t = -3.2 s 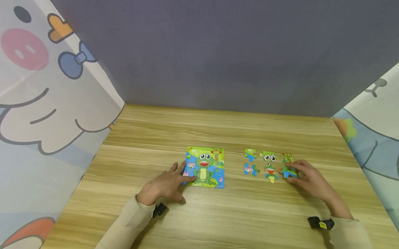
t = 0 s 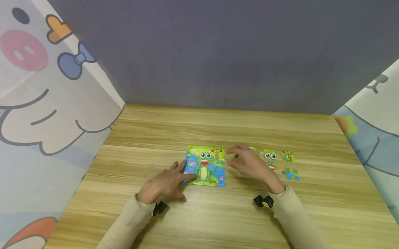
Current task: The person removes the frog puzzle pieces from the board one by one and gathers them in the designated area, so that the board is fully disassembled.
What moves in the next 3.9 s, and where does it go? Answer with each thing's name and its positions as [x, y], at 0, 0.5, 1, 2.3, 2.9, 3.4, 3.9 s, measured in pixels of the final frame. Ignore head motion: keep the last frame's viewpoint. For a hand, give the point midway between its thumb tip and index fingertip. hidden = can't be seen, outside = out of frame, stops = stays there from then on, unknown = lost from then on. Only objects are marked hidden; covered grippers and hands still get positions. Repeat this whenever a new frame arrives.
left hand: [189, 193] [186, 181] [186, 172] unknown
right hand: [228, 161] [208, 169] [196, 174] [190, 176] stops

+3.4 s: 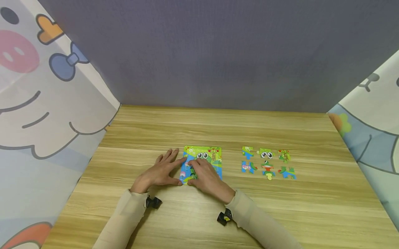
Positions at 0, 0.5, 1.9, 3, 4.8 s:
blue corner puzzle piece with pink lotus: [186, 176] [187, 175] [218, 173] [246, 183] [248, 184]
right hand: [185, 176] [187, 177] [217, 176] [247, 187] [251, 188]

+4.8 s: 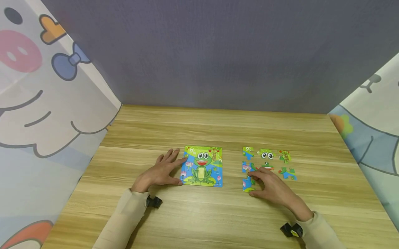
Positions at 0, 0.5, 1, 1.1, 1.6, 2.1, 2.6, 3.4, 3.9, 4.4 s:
right hand: [251, 189] [246, 183] [221, 181] [215, 181] [198, 180] [195, 179] [195, 182] stops

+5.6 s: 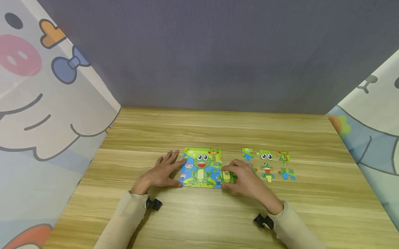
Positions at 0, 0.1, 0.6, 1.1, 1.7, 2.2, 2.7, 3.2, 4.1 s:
frog belly and legs puzzle piece: [228, 177] [230, 178] [246, 180] [260, 182] [268, 186] [270, 189] stops
right hand: [221, 183] [225, 183] [242, 184] [256, 187] [266, 191] [267, 194] stops

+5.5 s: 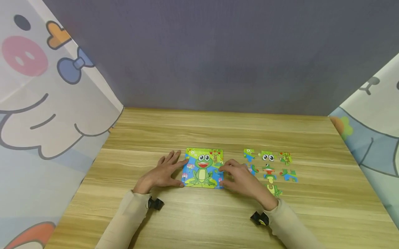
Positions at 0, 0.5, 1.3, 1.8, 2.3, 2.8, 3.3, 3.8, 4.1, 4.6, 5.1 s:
blue corner puzzle piece with lily pad edge: [216, 181] [215, 179] [214, 179] [215, 179] [215, 179] [215, 178] [215, 179] [216, 179] [217, 180] [225, 181] [236, 181]
right hand: [219, 181] [206, 183] [206, 183] [208, 182] [207, 184] [207, 184] [208, 184] [210, 184] [212, 185] [220, 187] [231, 185]

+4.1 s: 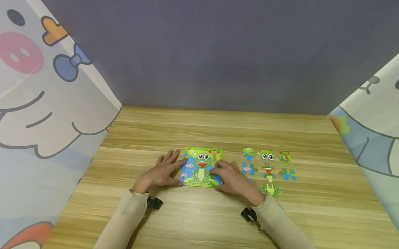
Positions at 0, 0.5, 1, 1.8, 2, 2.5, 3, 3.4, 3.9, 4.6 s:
blue corner puzzle piece with lily pad edge: [216, 179] [224, 180] [236, 180] [265, 181] [270, 181] [287, 186] [293, 193] stops
right hand: [211, 184] [220, 186] [230, 185] [262, 184] [267, 184] [285, 191] [291, 198] stops

